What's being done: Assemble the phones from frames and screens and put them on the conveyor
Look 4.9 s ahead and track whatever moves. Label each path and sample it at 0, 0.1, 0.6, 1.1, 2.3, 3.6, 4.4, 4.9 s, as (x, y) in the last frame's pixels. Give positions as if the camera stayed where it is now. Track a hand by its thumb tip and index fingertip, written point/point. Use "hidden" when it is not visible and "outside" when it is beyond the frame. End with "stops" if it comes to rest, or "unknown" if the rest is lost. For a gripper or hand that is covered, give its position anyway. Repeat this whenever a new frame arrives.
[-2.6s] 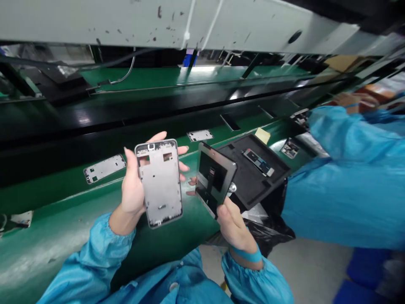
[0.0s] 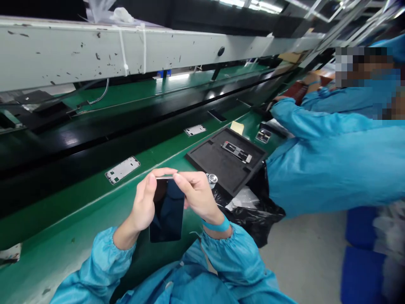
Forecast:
silver phone frame: (166, 209) (168, 208) (136, 183) (141, 181) (186, 128) (203, 123) stops
black phone screen: (166, 209) (168, 208) (136, 183) (141, 181) (186, 128) (203, 123) stops
silver phone frame: (195, 130) (195, 130) (195, 130) (195, 130) (195, 130) (186, 130) (173, 189) (172, 185)
black phone screen: (237, 151) (237, 151) (237, 151) (237, 151) (236, 145) (231, 140) (174, 154) (179, 164)
left hand: (152, 170)/(173, 172) (154, 171)/(173, 174) (90, 152)/(120, 149) (97, 154)/(123, 150) (182, 116)/(176, 115) (174, 106)/(172, 110) (172, 178)/(177, 154) (179, 195)/(185, 162)
right hand: (172, 171)/(181, 194) (169, 171)/(181, 194) (163, 202)/(162, 223) (154, 207)/(165, 225) (234, 154)/(236, 146) (226, 151)/(228, 136) (184, 154)/(174, 143) (194, 154)/(192, 161)

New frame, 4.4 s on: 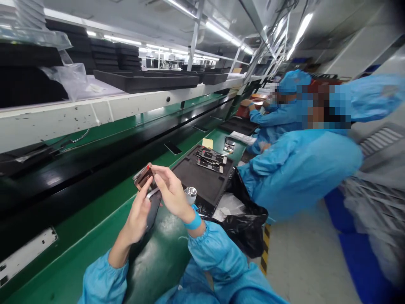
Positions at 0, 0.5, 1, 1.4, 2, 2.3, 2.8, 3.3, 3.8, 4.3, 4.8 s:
silver phone frame: (152, 207) (155, 205) (117, 210) (133, 219) (128, 201) (121, 200) (133, 202) (125, 201) (142, 220) (147, 221) (120, 209)
black phone screen: (144, 177) (149, 184) (106, 176) (140, 184) (150, 201) (149, 206) (139, 198) (125, 198) (139, 217) (142, 219) (113, 209)
left hand: (149, 197)/(153, 176) (157, 212)/(159, 182) (83, 184)/(118, 169) (102, 187)/(137, 176) (87, 187)/(110, 169) (80, 188)/(101, 169) (117, 189)/(120, 178) (115, 184)/(121, 174) (126, 183)/(146, 187) (141, 197)/(149, 188) (97, 180)/(104, 172)
right hand: (155, 175)/(148, 168) (160, 175)/(162, 180) (145, 204)/(147, 206) (155, 191)/(145, 196) (158, 226)/(148, 196) (160, 229)/(148, 202) (141, 222)/(138, 192) (127, 227)/(127, 197) (149, 182)/(147, 203) (146, 188)/(157, 207) (139, 223)/(147, 250)

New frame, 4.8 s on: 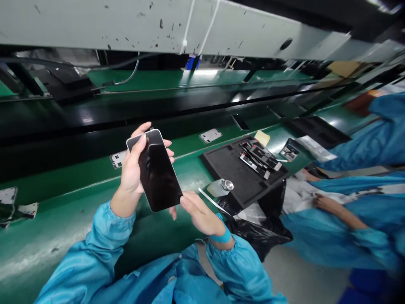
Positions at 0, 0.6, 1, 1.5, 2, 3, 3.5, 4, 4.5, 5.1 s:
silver phone frame: (155, 171) (156, 163) (158, 158) (191, 190) (206, 130) (223, 124) stops
black phone screen: (155, 171) (156, 163) (157, 158) (191, 190) (205, 130) (223, 124) stops
silver phone frame: (210, 135) (210, 135) (210, 135) (210, 135) (210, 135) (224, 127) (205, 124) (183, 143) (164, 190) (190, 176)
black phone screen: hidden hidden hidden (308, 162) (274, 154) (253, 158) (284, 160) (276, 163) (217, 157) (238, 159)
left hand: (146, 131)/(150, 124) (131, 128)/(142, 129) (115, 127)/(141, 130) (194, 149)/(196, 157) (202, 106)/(205, 114) (231, 133)/(228, 123) (216, 129)/(220, 107) (199, 135)/(189, 103) (179, 153)/(197, 157) (204, 197)/(216, 165)
right hand: (178, 196)/(173, 220) (165, 197)/(162, 212) (165, 193)/(160, 203) (215, 162)/(181, 159) (267, 154)/(254, 154) (246, 166)/(254, 164) (275, 164)/(261, 171) (266, 167)/(245, 178) (215, 164)/(204, 162) (241, 153)/(236, 152)

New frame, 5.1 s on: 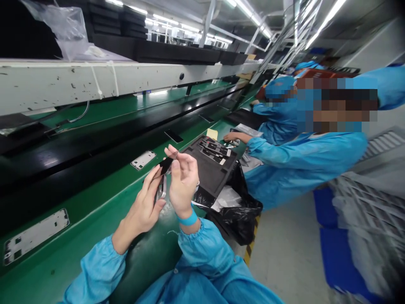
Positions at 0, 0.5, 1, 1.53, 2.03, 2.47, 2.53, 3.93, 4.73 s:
silver phone frame: (161, 187) (113, 184) (127, 208) (125, 216) (123, 191) (118, 191) (120, 190) (122, 190) (145, 209)
black phone screen: (166, 165) (103, 149) (137, 163) (175, 173) (157, 193) (147, 201) (143, 200) (125, 188) (144, 209)
left hand: (166, 203)/(167, 173) (102, 170)/(111, 150) (98, 174)/(138, 163) (93, 180)/(137, 169) (87, 170)/(110, 152) (87, 174)/(107, 155) (91, 175)/(109, 157) (112, 174)/(122, 159) (130, 182)/(148, 176)
right hand: (175, 159)/(177, 158) (151, 179)/(154, 185) unknown

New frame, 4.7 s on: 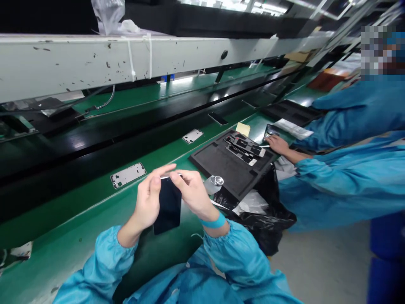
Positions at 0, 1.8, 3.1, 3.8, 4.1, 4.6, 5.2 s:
silver phone frame: (167, 203) (192, 132) stops
black phone screen: (167, 203) (192, 132) stops
silver phone frame: (192, 135) (192, 135) (192, 122) (157, 201) (165, 190) (159, 168) (155, 206)
black phone screen: hidden (248, 142) (255, 150) (172, 166) (159, 161) (138, 149) (155, 165)
left hand: (155, 174)/(173, 169) (199, 114)/(195, 111) (205, 114)/(194, 103) (146, 169)/(175, 164) (156, 183)/(168, 162) (140, 175)/(146, 153) (105, 171)/(154, 160)
right hand: (171, 176)/(164, 188) (248, 148)/(254, 141) (259, 151)/(257, 164) (180, 176)/(171, 186) (178, 162)/(170, 152) (172, 158)/(174, 165) (179, 172)/(161, 175)

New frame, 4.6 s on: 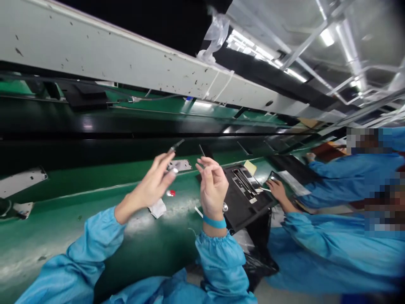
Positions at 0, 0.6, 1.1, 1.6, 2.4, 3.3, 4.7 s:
silver phone frame: (170, 171) (164, 203) (158, 179) (153, 172) (169, 186) (172, 207) (173, 205)
black phone screen: (175, 148) (184, 167) (204, 184) (180, 193) (171, 183) (174, 207) (173, 205)
left hand: (174, 172)/(176, 154) (153, 157)/(187, 163) (136, 144)/(157, 138) (133, 139)/(149, 133) (175, 173)/(172, 159) (178, 164)/(190, 180) (176, 166)/(185, 174)
right hand: (199, 167)/(195, 174) (202, 182)/(178, 179) (206, 202)/(186, 187) (181, 220)/(179, 191) (167, 209)/(171, 177) (201, 177)/(174, 185) (196, 188)/(175, 184)

